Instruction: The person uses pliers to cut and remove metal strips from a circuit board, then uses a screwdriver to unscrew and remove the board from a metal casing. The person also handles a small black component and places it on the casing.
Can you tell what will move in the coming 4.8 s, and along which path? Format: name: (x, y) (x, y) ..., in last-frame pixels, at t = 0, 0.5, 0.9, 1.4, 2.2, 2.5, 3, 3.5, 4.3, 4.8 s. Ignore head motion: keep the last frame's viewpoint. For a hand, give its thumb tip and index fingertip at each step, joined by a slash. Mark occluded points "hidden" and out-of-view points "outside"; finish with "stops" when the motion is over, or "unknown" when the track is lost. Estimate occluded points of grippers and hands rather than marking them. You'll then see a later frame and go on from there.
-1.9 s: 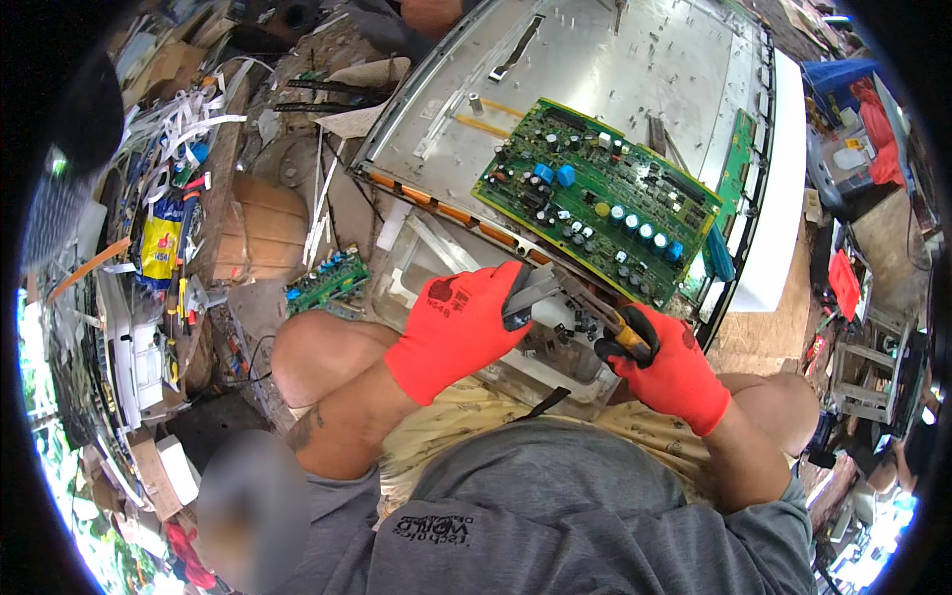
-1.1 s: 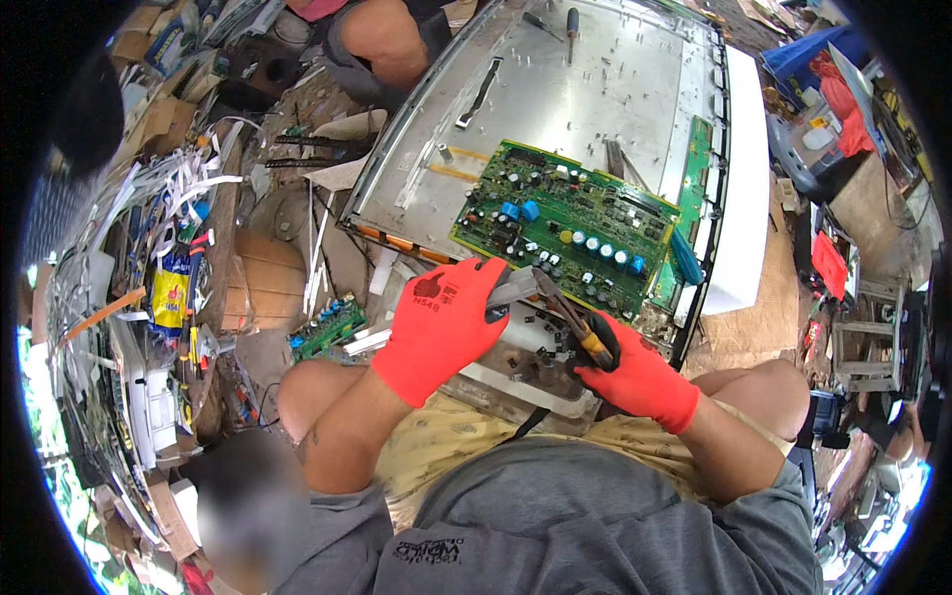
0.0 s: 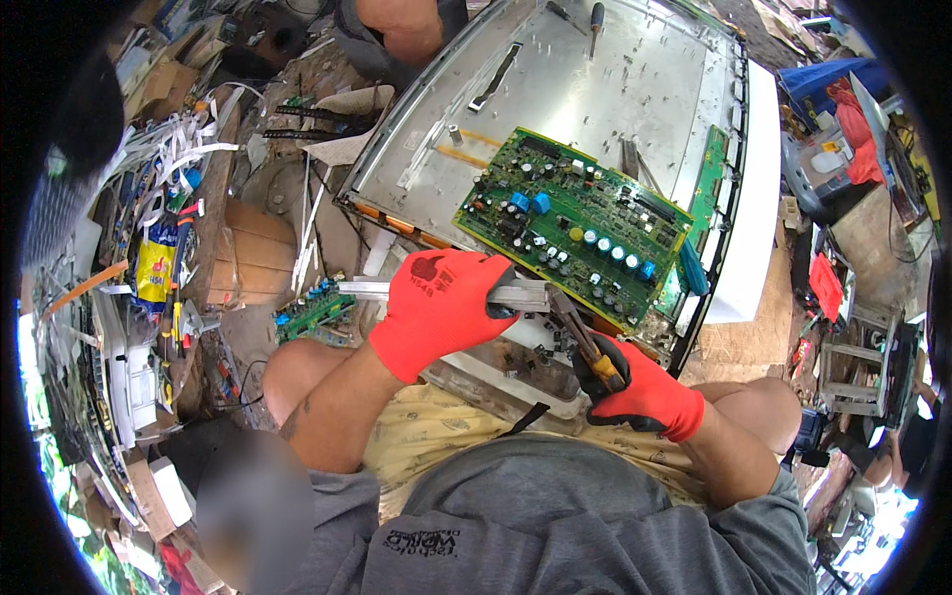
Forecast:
yellow-handled pliers: (585, 342) (590, 310) (588, 314) (592, 310) (602, 304) (589, 337) (579, 390) (575, 380) (575, 361) (606, 358)
long aluminum heat sink: (446, 293) (463, 288) (505, 280) (508, 279) (508, 280) (504, 290) (512, 314) (513, 305) (531, 289) (505, 273)
left hand: (509, 312)/(499, 276) (513, 293)/(498, 252) (513, 297)/(503, 267) (514, 296)/(503, 261) (505, 298)/(503, 264) (503, 305)/(506, 264) (508, 335)/(519, 288) (509, 326)/(516, 276) (528, 312)/(525, 263) (483, 294)/(470, 268)
right hand: (591, 417)/(566, 352) (597, 347)/(604, 287) (604, 358)/(606, 302) (617, 353)/(618, 301) (618, 343)/(637, 274) (600, 399)/(612, 324) (613, 437)/(551, 409) (625, 436)/(558, 421) (560, 421)/(561, 376) (598, 430)/(573, 364)

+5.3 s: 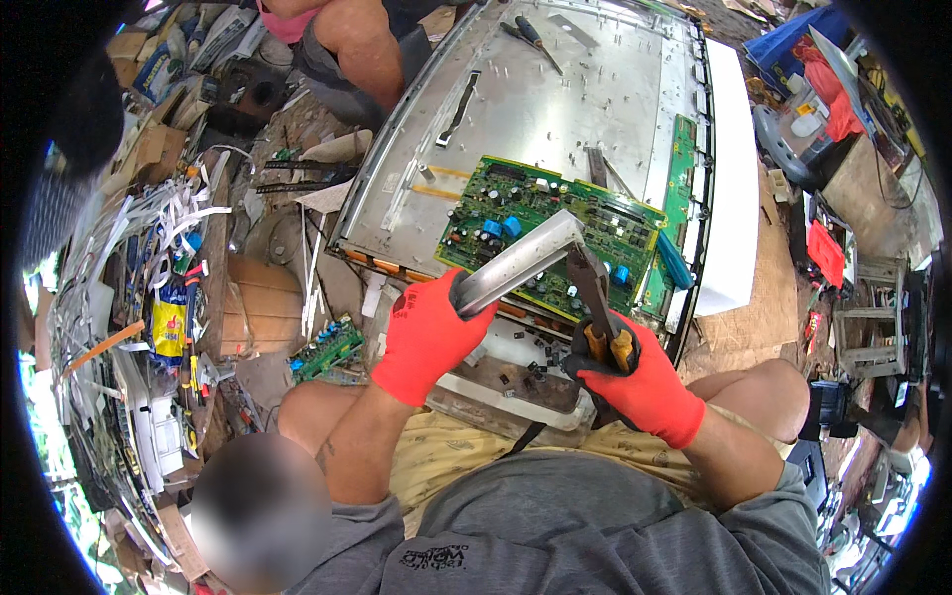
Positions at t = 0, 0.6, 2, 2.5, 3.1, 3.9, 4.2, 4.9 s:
yellow-handled pliers: (599, 314) (600, 293) (559, 371) (584, 339) (582, 316) (584, 312) (553, 333) (578, 311)
long aluminum heat sink: (509, 268) (513, 267) (428, 258) (196, 458) (217, 470) (419, 252) (476, 295) (519, 273)
left hand: (490, 300)/(473, 285) (503, 317)/(482, 308) (500, 313)/(506, 292) (268, 448)/(242, 417) (246, 476)/(241, 477) (460, 271)/(460, 244) (521, 321)/(518, 300) (434, 312)/(394, 312)
right hand: (576, 376)/(580, 330) (585, 334)/(601, 302) (574, 410)/(568, 376) (598, 379)/(582, 353) (591, 375)/(567, 319) (560, 378)/(582, 306) (542, 389)/(552, 331) (569, 359)/(581, 306)

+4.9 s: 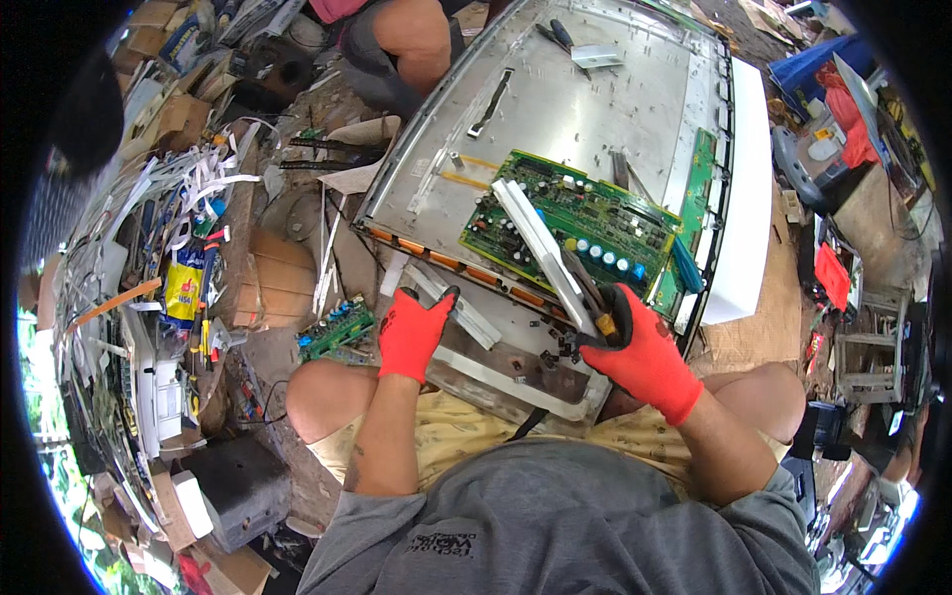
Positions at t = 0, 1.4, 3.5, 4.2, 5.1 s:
yellow-handled pliers: (593, 302) (600, 309) (575, 314) (578, 327) (568, 343)
long aluminum heat sink: (546, 257) (620, 222) stops
shorter aluminum heat sink: (455, 306) (490, 312) (506, 311) (501, 319) (497, 311)
left hand: (451, 295)/(411, 293) (497, 298)/(480, 258) (512, 328)/(495, 278) (498, 344)/(501, 296) (506, 338)/(508, 288)
right hand: (582, 347)/(596, 298) (605, 373)/(596, 295) (596, 352)/(603, 302) (610, 368)/(604, 332) (600, 408)/(580, 354)

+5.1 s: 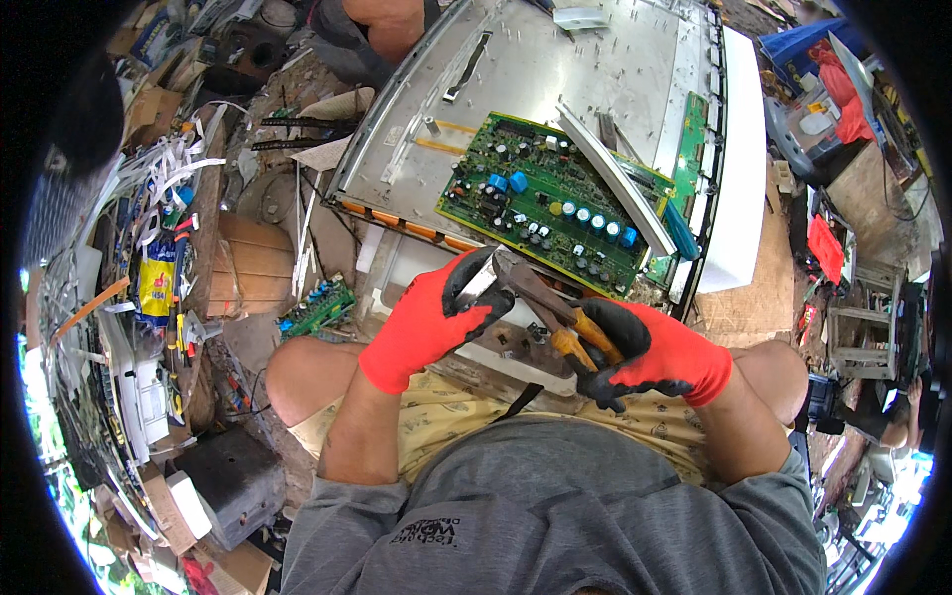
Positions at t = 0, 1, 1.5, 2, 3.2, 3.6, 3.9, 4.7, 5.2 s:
yellow-handled pliers: (558, 315) (556, 339) (555, 345) (554, 330) (566, 302) (567, 304) (553, 321) (558, 320) (551, 316)
shorter aluminum heat sink: (480, 283) (493, 282) (501, 283) (497, 277) (492, 252) (482, 260) (479, 255) (461, 279) (479, 256)
left hand: (490, 311)/(492, 257) (500, 305)/(499, 251) (503, 309)/(508, 249) (508, 300)/(499, 240) (497, 300)/(483, 294) (483, 286)/(449, 254) (498, 311)/(505, 255) (218, 445)/(204, 440) (471, 282)/(454, 227)
right hand: (595, 386)/(572, 327) (613, 376)/(572, 373) (594, 410)/(537, 385) (566, 396)/(541, 363) (575, 340)/(579, 301) (577, 340)/(576, 292) (571, 364)/(561, 316) (583, 371)/(561, 333) (574, 369)/(547, 340)

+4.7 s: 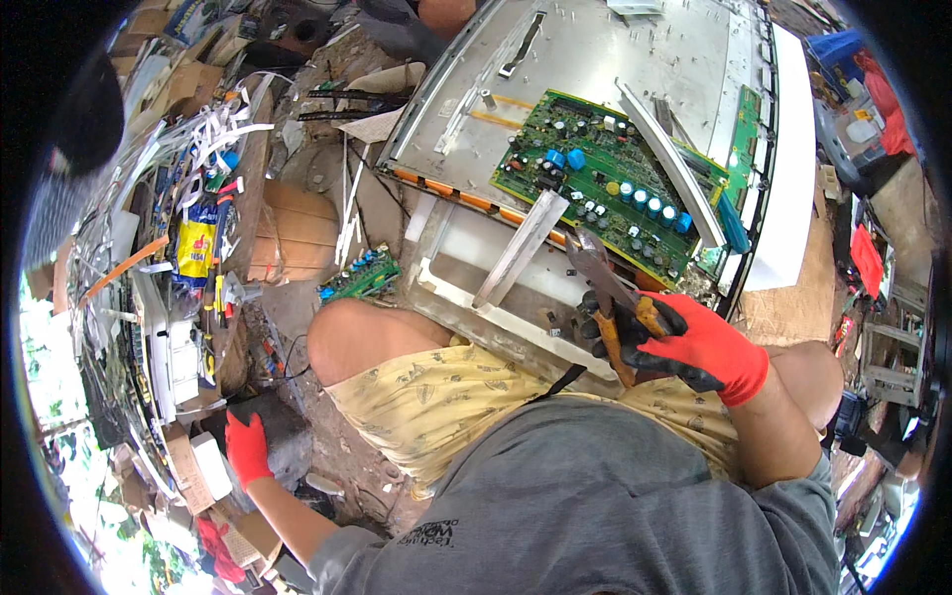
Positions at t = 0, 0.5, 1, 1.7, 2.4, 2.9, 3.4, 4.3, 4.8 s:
yellow-handled pliers: (614, 297) (609, 292) (645, 248) (659, 232) (621, 305) (614, 319) (617, 314) (606, 341) (618, 295)
shorter aluminum heat sink: (521, 248) (539, 227) (534, 219) (564, 242) (549, 228) (547, 237) (551, 242) (555, 257) (559, 236)
left hand: (247, 403)/(233, 397) (527, 254)/(513, 197) (492, 193)/(489, 176) (512, 231)/(464, 176) (549, 261)/(541, 224) (542, 267)/(541, 215) (544, 274)/(547, 219) (548, 278)/(544, 247) (545, 265)/(530, 236)
right hand: (635, 351)/(616, 312) (628, 349)/(603, 317) (631, 292)/(631, 246) (644, 286)/(645, 240) (637, 352)/(619, 332) (645, 373)/(625, 368) (645, 357)/(620, 350) (599, 403)/(599, 350) (609, 353)/(624, 311)

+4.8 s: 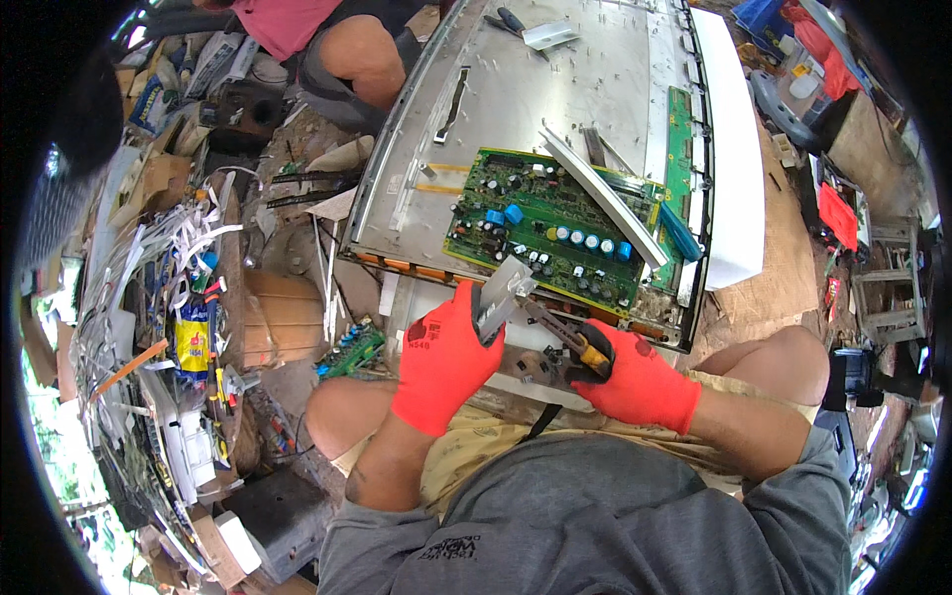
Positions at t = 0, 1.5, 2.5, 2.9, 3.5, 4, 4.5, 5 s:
yellow-handled pliers: (570, 338) (600, 338) (647, 207) (634, 212) (657, 247) (564, 334) (700, 182) (703, 201)
long aluminum heat sink: (604, 196) (604, 196) (601, 193) (592, 191) (557, 227) (506, 303) (479, 296) (508, 297)
shorter aluminum heat sink: (500, 299) (233, 461) (479, 274) (486, 279) (489, 281) (475, 292) (446, 298) (476, 306)
left hand: (497, 325)/(477, 302) (270, 467)/(266, 450) (459, 248)/(478, 236) (470, 262)/(486, 244) (456, 259)/(488, 237) (484, 284)/(493, 250) (447, 274)/(459, 257) (478, 278)/(487, 275)
right hand: (570, 394)/(580, 350) (617, 382)/(596, 348) (636, 256)/(661, 217) (634, 252)/(656, 213) (625, 291)/(626, 250) (561, 363)/(564, 324) (687, 209)/(710, 184) (640, 238)/(659, 186)

